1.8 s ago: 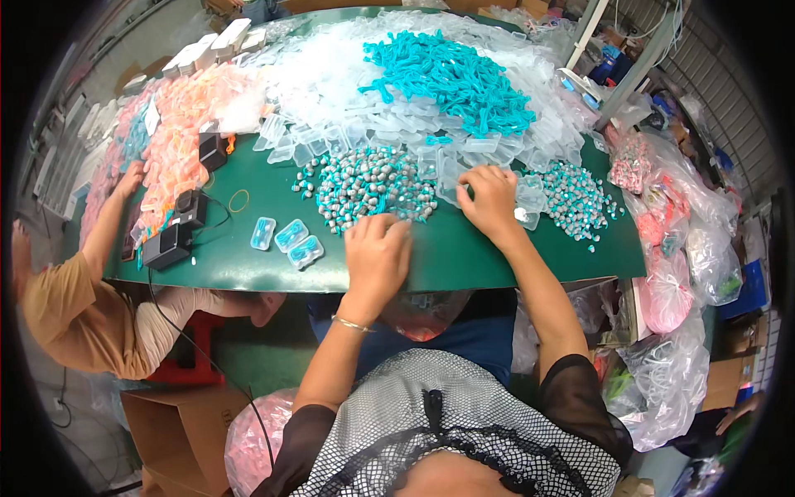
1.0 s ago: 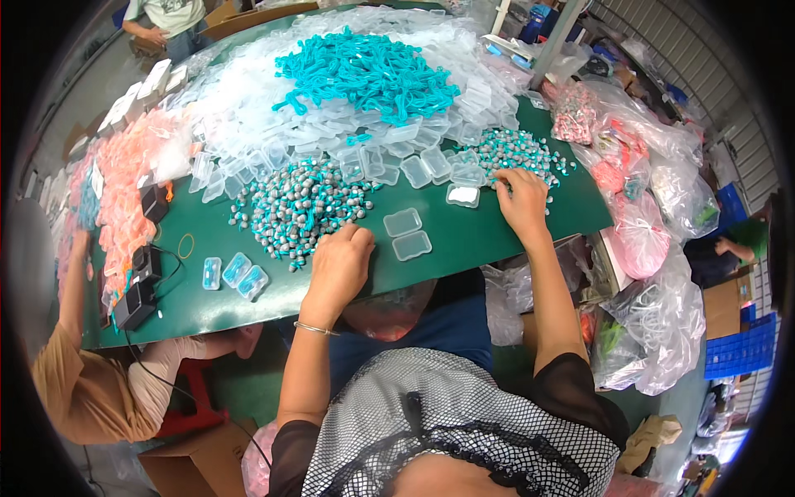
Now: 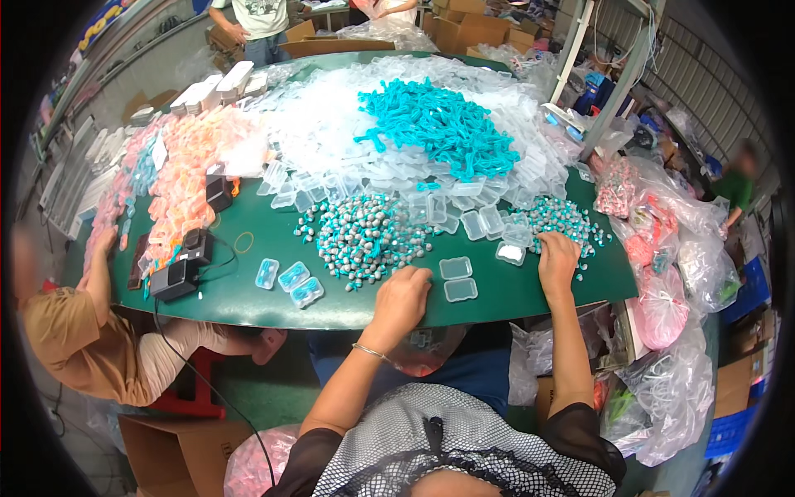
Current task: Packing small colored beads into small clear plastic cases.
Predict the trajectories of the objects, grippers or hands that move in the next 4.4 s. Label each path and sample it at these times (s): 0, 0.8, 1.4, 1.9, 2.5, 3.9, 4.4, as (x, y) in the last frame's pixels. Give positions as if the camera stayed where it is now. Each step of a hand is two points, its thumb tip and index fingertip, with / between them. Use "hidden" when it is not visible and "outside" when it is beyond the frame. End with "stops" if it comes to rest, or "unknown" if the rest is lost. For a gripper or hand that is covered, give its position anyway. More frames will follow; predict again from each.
small gray and teal beads: hidden (519, 274) (463, 291) (465, 298) hidden hidden hidden
left hand: (426, 285)/(428, 276) (428, 292)/(430, 285) (453, 293)/(453, 285) (460, 306)/(455, 286) stops
right hand: (543, 244)/(541, 236) (518, 280)/(517, 271) (467, 294)/(468, 288) (473, 284)/(473, 281) (466, 178)/(471, 169) (471, 296)/(465, 289) (480, 289)/(468, 275)

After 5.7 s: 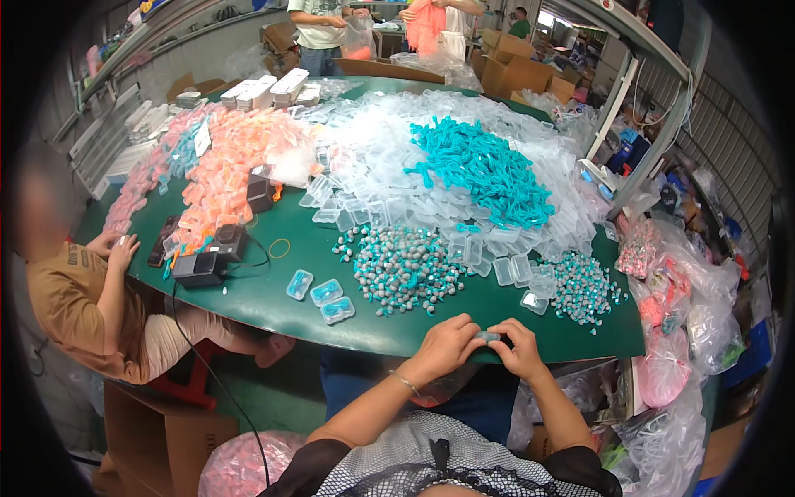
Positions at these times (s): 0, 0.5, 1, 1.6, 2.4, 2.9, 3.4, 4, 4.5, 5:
clear hinged plastic case: (489, 337) (488, 332) (487, 335) (485, 334) (492, 346) (490, 343) (485, 389) hidden hidden hidden
folded teal cord: (489, 337) (488, 332) (487, 335) (485, 334) (492, 346) (490, 343) (485, 389) hidden hidden hidden
left hand: (483, 342)/(475, 335) (483, 339)/(475, 330) (484, 340)/(478, 331) (481, 340)/(475, 330) (488, 356)/(485, 342) (482, 351)/(481, 335) (475, 394)/(481, 377) (430, 394)/(430, 390) (453, 388)/(458, 378) (354, 317)/(341, 285)
right hand: (490, 344)/(493, 332) (491, 340)/(491, 328) (491, 240)/(486, 214) (495, 313)/(492, 308) (505, 330)/(500, 327) (500, 325)/(496, 321) (500, 326)/(497, 322) (502, 325)/(499, 321) (476, 266)/(471, 243) (472, 260)/(465, 234)

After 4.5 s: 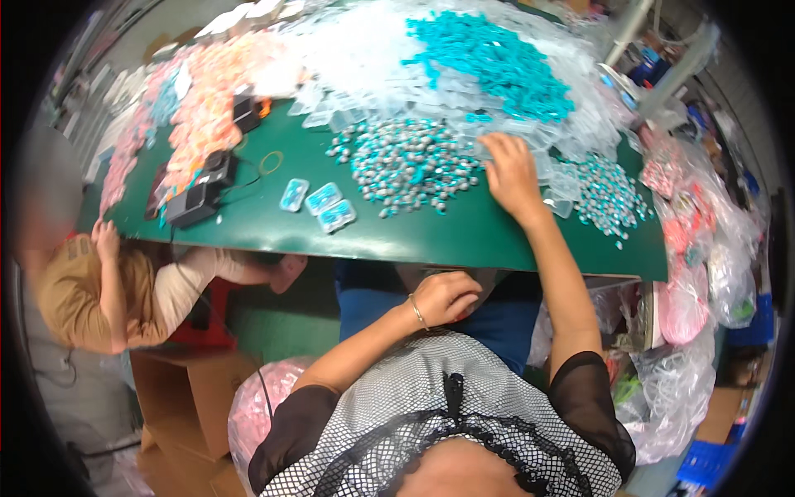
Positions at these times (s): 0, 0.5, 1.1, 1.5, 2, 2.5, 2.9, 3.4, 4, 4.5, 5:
filled clear plastic case: (294, 195) (294, 195) (294, 195) (294, 195) (294, 195) (294, 195) (309, 203) hidden hidden hidden hidden
filled clear plastic case: (323, 199) (323, 199) (338, 218) (366, 256) hidden hidden hidden hidden hidden hidden hidden
filled clear plastic case: (337, 216) (337, 216) (357, 232) (371, 260) hidden hidden hidden hidden hidden hidden hidden
clear hinged plastic case: hidden hidden (506, 200) (506, 225) (490, 224) (494, 224) (490, 226) (497, 225) (497, 225) (506, 226) (509, 228)
left hand: (470, 299)/(474, 288) (357, 225)/(340, 192) (372, 237)/(355, 211) (385, 255)/(376, 239) (448, 304)/(443, 294) (461, 317)/(468, 304) (311, 216)/(303, 194) (444, 310)/(443, 298) (459, 271)/(463, 262) (443, 215)/(441, 212) (428, 228)/(429, 222)
right hand: (489, 163)/(482, 137) (485, 157)/(475, 127) (519, 210)/(518, 198) (518, 234)/(513, 220) (512, 233)/(500, 222) (514, 236)/(503, 221) (512, 237)/(501, 223) (551, 223)/(548, 209) (533, 224)/(535, 211) (506, 255)/(511, 241) (577, 223)/(580, 215)

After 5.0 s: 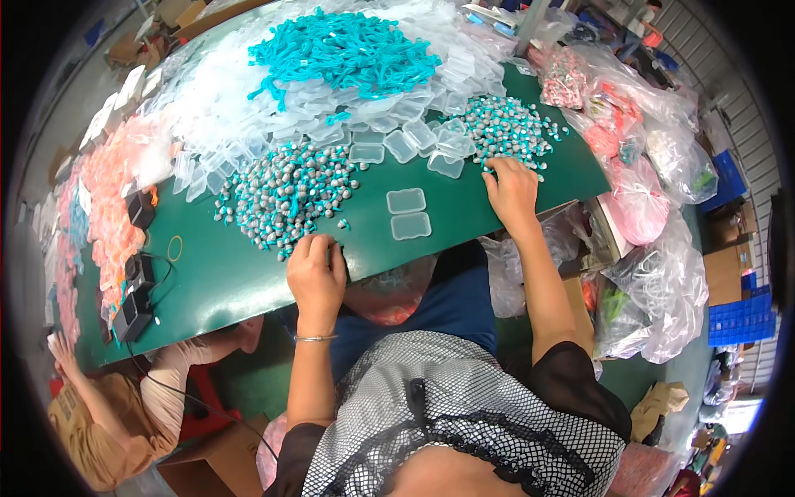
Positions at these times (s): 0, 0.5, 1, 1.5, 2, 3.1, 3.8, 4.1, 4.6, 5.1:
clear hinged plastic case: (409, 214) (409, 214) (409, 214) (408, 214) (407, 217) (402, 217) (404, 218) (408, 224) (410, 233) (383, 249)
folded teal cord: hidden hidden hidden hidden (376, 94) (405, 224) (412, 224) (413, 227) (413, 232) (382, 247)
small gray and teal beads: (489, 170) (481, 190) (419, 226) (421, 228) (421, 228) hidden hidden hidden hidden hidden
gray and teal beads: hidden (382, 238) (408, 229) (409, 234) (409, 234) hidden hidden hidden hidden hidden
left hand: (332, 247)/(330, 241) (375, 242)/(372, 234) (404, 231)/(401, 224) (413, 244)/(401, 210) (415, 246)/(404, 216) (411, 246)/(396, 216) (414, 246)/(397, 216) (416, 245)/(397, 208) (412, 244)/(400, 229) (360, 238)/(356, 222)
right hand: (488, 173)/(488, 164) (487, 188)/(484, 180) (422, 230)/(425, 222) (416, 168)/(417, 166) (380, 101)/(390, 96) (419, 225)/(417, 214) (423, 202)/(416, 188) (427, 213)/(422, 194) (423, 238)/(417, 221) (415, 161)/(415, 132)

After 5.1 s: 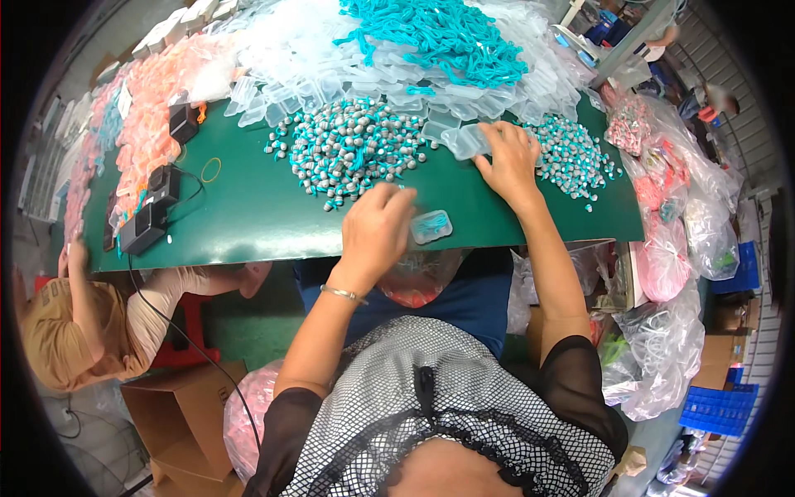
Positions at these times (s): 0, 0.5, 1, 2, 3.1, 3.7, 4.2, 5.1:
clear hinged plastic case: (467, 142) (466, 164) (461, 191) (462, 186) (462, 186) (457, 186) (449, 181) (448, 182)
clear hinged plastic case: hidden hidden (484, 199) (505, 207) stops
small gray and teal beads: hidden hidden hidden hidden (530, 181) (457, 197) stops
left hand: (411, 211)/(412, 194) (426, 193)/(417, 155) (465, 212)/(457, 152) (402, 200)/(402, 187) (442, 188)/(443, 183) (450, 209)/(447, 183) (445, 207)/(435, 183) (441, 207)/(434, 180)
right hand: (477, 154)/(485, 127) (471, 184)/(483, 167) (457, 237)/(457, 168) (487, 214)/(510, 199) (534, 183)/(533, 177) (481, 177)/(476, 165) (468, 141)/(466, 132) (471, 181)/(468, 169)

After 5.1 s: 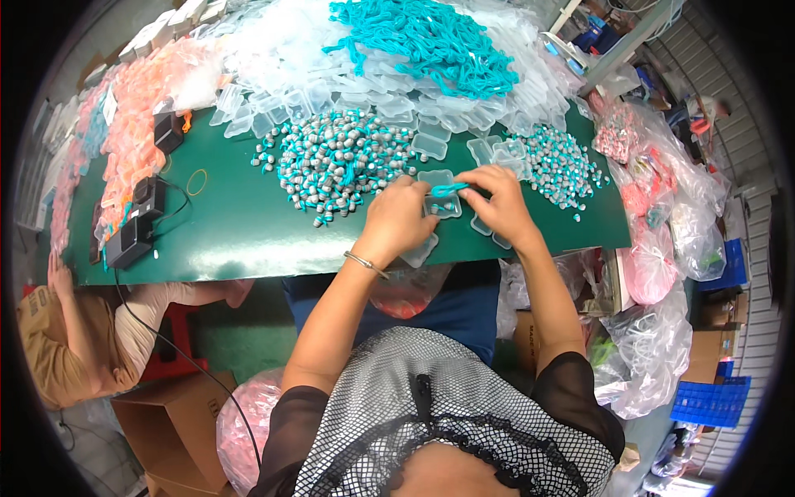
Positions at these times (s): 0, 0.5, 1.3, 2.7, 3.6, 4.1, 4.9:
clear hinged plastic case: (420, 250) (420, 250) (420, 250) (420, 250) (420, 250) (420, 250) (247, 216)
clear hinged plastic case: (440, 195) (439, 194) (442, 196) (444, 197) (437, 198) (446, 208) (251, 210)
folded teal cord: (419, 243) (419, 243) (419, 243) (419, 243) (419, 243) (351, 232) (247, 216)
folded teal cord: (447, 189) (438, 198) (443, 203) (444, 197) (436, 196) (446, 207) (251, 209)
left hand: (432, 220)/(425, 192) (432, 218)/(425, 191) (432, 217)/(425, 191) (428, 207)/(426, 187) (422, 214)/(421, 197) (436, 218)/(430, 203) (250, 226)/(235, 207)
right hand: (463, 194)/(460, 181) (456, 206)/(454, 195) (456, 184)/(454, 169) (452, 216)/(453, 191) (448, 214)/(446, 196) (450, 219)/(449, 197) (473, 244)/(480, 216)

